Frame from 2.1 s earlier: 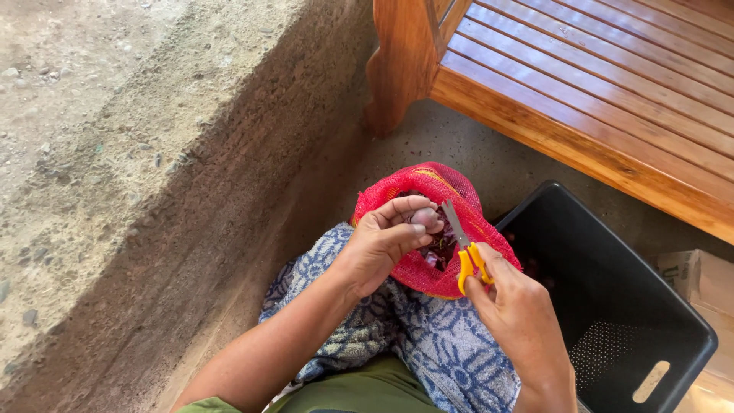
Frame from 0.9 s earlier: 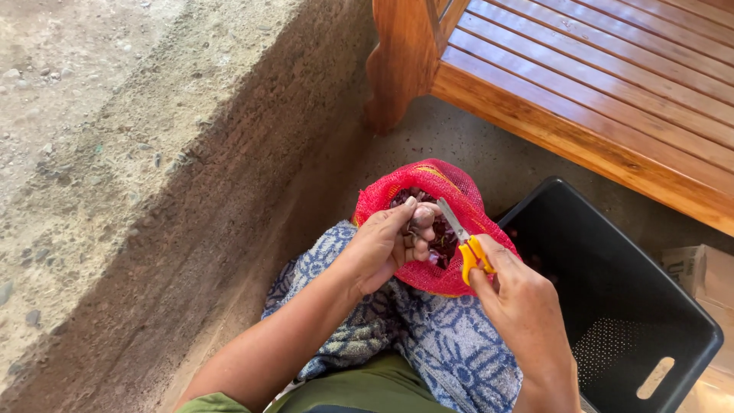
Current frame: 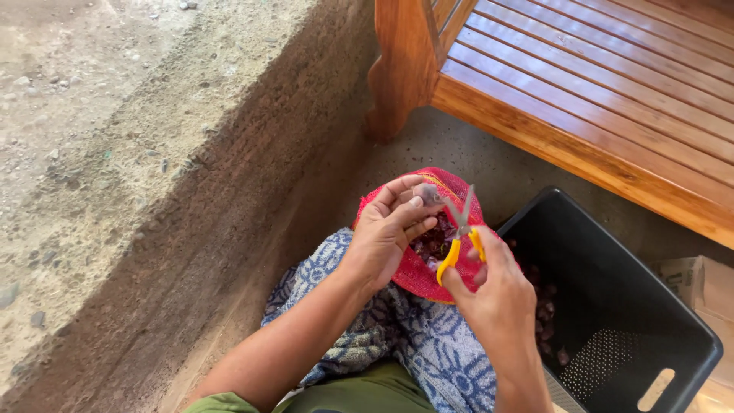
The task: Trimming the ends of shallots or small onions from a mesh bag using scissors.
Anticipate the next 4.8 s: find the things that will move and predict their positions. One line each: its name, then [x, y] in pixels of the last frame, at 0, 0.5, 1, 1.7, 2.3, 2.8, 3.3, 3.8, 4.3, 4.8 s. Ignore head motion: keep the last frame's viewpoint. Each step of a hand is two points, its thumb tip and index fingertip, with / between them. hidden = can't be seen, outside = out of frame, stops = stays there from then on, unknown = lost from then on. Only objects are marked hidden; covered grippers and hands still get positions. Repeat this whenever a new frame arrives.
yellow-handled scissors: [462, 232] [460, 234] [449, 233] [447, 241] [450, 247] [471, 235] [480, 208] [459, 202] [498, 213] [503, 223]
round purple shallot: [425, 194] [423, 193] [426, 209] [425, 221] [419, 218] [421, 218] [438, 224] [448, 224] [458, 223] [442, 228]
left hand: [419, 200]/[423, 182] [416, 204]/[422, 179] [434, 219]/[431, 198] [432, 234]/[429, 211] [428, 233]/[425, 203] [426, 233]/[424, 205] [430, 212]/[439, 205] [422, 202]/[433, 202] [444, 213]/[452, 187] [445, 241]/[448, 200]
right hand: [449, 265]/[478, 226] [451, 274]/[479, 234] [443, 268]/[453, 237] [438, 278]/[438, 247] [441, 289]/[456, 244] [457, 276]/[483, 236] [447, 235]/[460, 209] [425, 224]/[442, 194] [460, 226]/[482, 203] [459, 234]/[484, 211]

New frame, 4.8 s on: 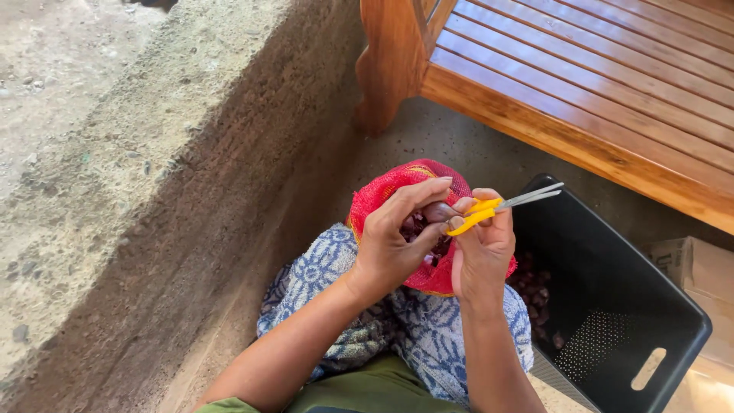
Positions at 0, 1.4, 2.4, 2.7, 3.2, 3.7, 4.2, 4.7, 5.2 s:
yellow-handled scissors: [499, 205] [453, 182] [466, 139] [468, 153] [446, 171] [465, 176] [483, 198] [454, 215] [453, 215]
oval pink shallot: hidden hidden hidden hidden hidden [427, 207] [433, 196] [420, 181] [427, 193]
red mesh bag of shallots: [424, 227] [424, 227] [424, 227] [430, 231] [410, 215] stops
left hand: [442, 225]/[444, 183] [389, 389]/[419, 345] [519, 410]/[516, 395] [420, 244]/[422, 241] [410, 179]/[409, 177] [422, 216]/[441, 196] [426, 204]/[438, 178] [417, 192]/[417, 165] [418, 198]/[433, 179]
right hand: [456, 219]/[480, 194] [440, 216]/[435, 189] [455, 176]/[444, 157] [456, 183]/[447, 163] [438, 200]/[432, 186] [458, 209]/[458, 183] [463, 231]/[469, 203] [445, 257]/[477, 210] [448, 261]/[476, 211]

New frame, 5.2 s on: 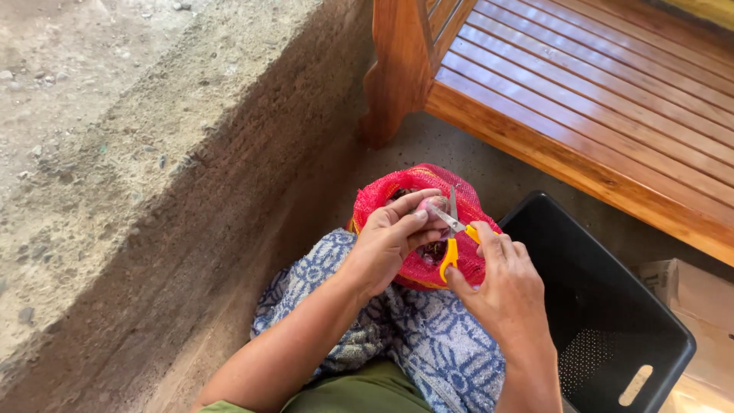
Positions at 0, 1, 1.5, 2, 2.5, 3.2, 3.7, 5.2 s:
yellow-handled scissors: [456, 228] [453, 243] [451, 239] [451, 252] [448, 244] [449, 253] stops
oval pink shallot: [432, 206] [426, 215] [424, 223] [423, 225] [422, 224] [417, 225] [419, 223] [424, 225]
left hand: [424, 211]/[438, 193] [415, 214]/[430, 201] [418, 223]/[431, 207] [416, 225]/[431, 210] [409, 217]/[429, 210] [404, 215]/[424, 223] [405, 210]/[426, 219] [424, 224]/[430, 214]
right hand: [450, 273]/[478, 225] [448, 286]/[473, 236] [450, 282]/[468, 240] [461, 283]/[452, 258] [446, 293]/[463, 244] [459, 284]/[442, 268] [440, 297]/[436, 264] [452, 286]/[446, 261]

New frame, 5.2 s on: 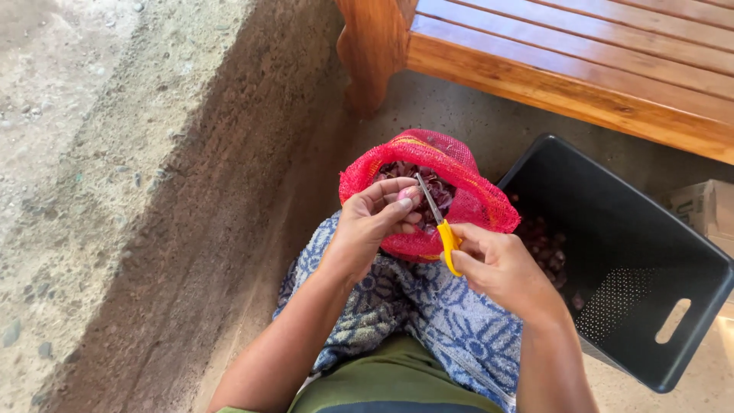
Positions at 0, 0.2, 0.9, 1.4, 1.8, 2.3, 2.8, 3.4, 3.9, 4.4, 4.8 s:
oval pink shallot: [409, 196] [407, 196] [405, 193] [404, 197] [403, 197] [406, 196] [408, 196] [404, 197] [388, 205] [394, 203] [406, 186]
left hand: [408, 196]/[416, 183] [409, 202]/[413, 180] [408, 206]/[404, 180] [411, 209]/[403, 185] [409, 209]/[402, 187] [411, 208]/[404, 187] [410, 211]/[403, 186] [386, 187]/[404, 186] [380, 177]/[402, 181] [402, 176]/[422, 188] [401, 186]/[414, 180]
right hand: [448, 255]/[442, 230] [448, 259]/[443, 233] [442, 254]/[454, 220] [432, 264]/[449, 219] [444, 257]/[447, 227] [446, 261]/[442, 233] [446, 258]/[450, 226] [447, 262]/[457, 222] [449, 260]/[461, 221] [448, 263]/[458, 225] [444, 279]/[446, 240]

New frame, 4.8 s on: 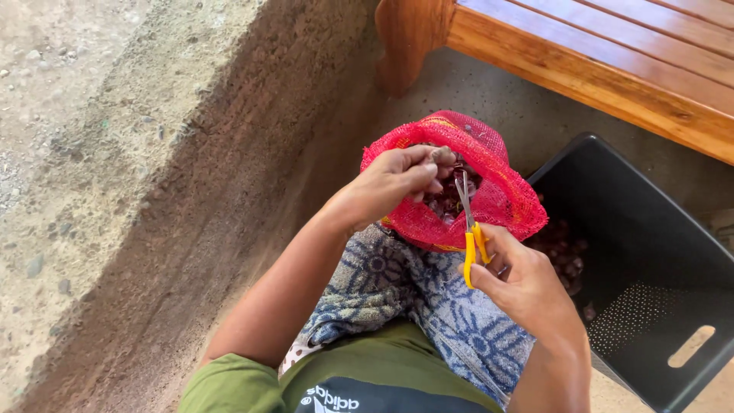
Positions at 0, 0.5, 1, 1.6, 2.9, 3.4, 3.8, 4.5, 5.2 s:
yellow-handled scissors: [471, 225] [461, 213] [461, 211] [460, 215] [650, 232] [616, 268] [610, 260] [481, 208] [488, 226]
oval pink shallot: [439, 168] [439, 180] [438, 189] [435, 196] [605, 240] hidden hidden hidden hidden
red mesh bag of shallots: [452, 181] [452, 181] [452, 181] [452, 181] [452, 181] [441, 185] [440, 181] [435, 201] [427, 187]
left hand: [434, 167]/[448, 163] [433, 163]/[441, 168] [437, 175]/[443, 175] [434, 177]/[441, 180] [433, 178]/[444, 167] [463, 181]/[477, 174] [446, 167]/[448, 164] [444, 241]/[463, 218] [434, 178]/[441, 177]
right hand: [466, 269]/[473, 229] [456, 260]/[459, 220] [456, 250]/[454, 222] [460, 251]/[450, 233] [605, 247]/[626, 232] [592, 274]/[602, 269] [587, 270]/[594, 260] [460, 246]/[466, 212] [469, 255]/[490, 220]

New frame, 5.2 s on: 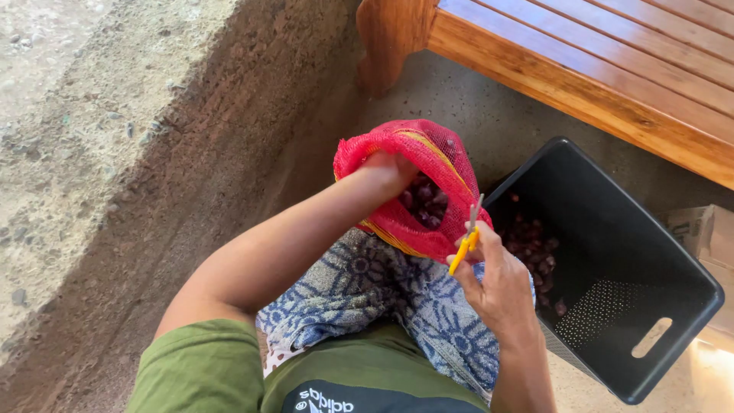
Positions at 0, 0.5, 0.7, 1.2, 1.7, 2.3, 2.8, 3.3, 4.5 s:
yellow-handled scissors: [471, 231] [461, 237] [451, 247] [457, 242] [434, 284] [441, 268] [498, 289] hidden [507, 212]
red mesh bag of shallots: [411, 190] [421, 205] [425, 203] [422, 202] [427, 204] [423, 205] [437, 225] [450, 209] [427, 203]
left hand: [417, 181]/[424, 181] [443, 232]/[447, 214] [452, 229]/[455, 204] [454, 222]/[458, 193] [455, 231]/[458, 214] [437, 232]/[439, 225] [463, 218]/[465, 209] [473, 213]/[475, 203] [444, 181]/[449, 176]
right hand: [453, 260]/[474, 225] [446, 262]/[464, 225] [427, 260]/[453, 227] [434, 259]/[462, 232] [441, 309]/[443, 279] [438, 297]/[447, 265] [480, 322]/[487, 291] unknown

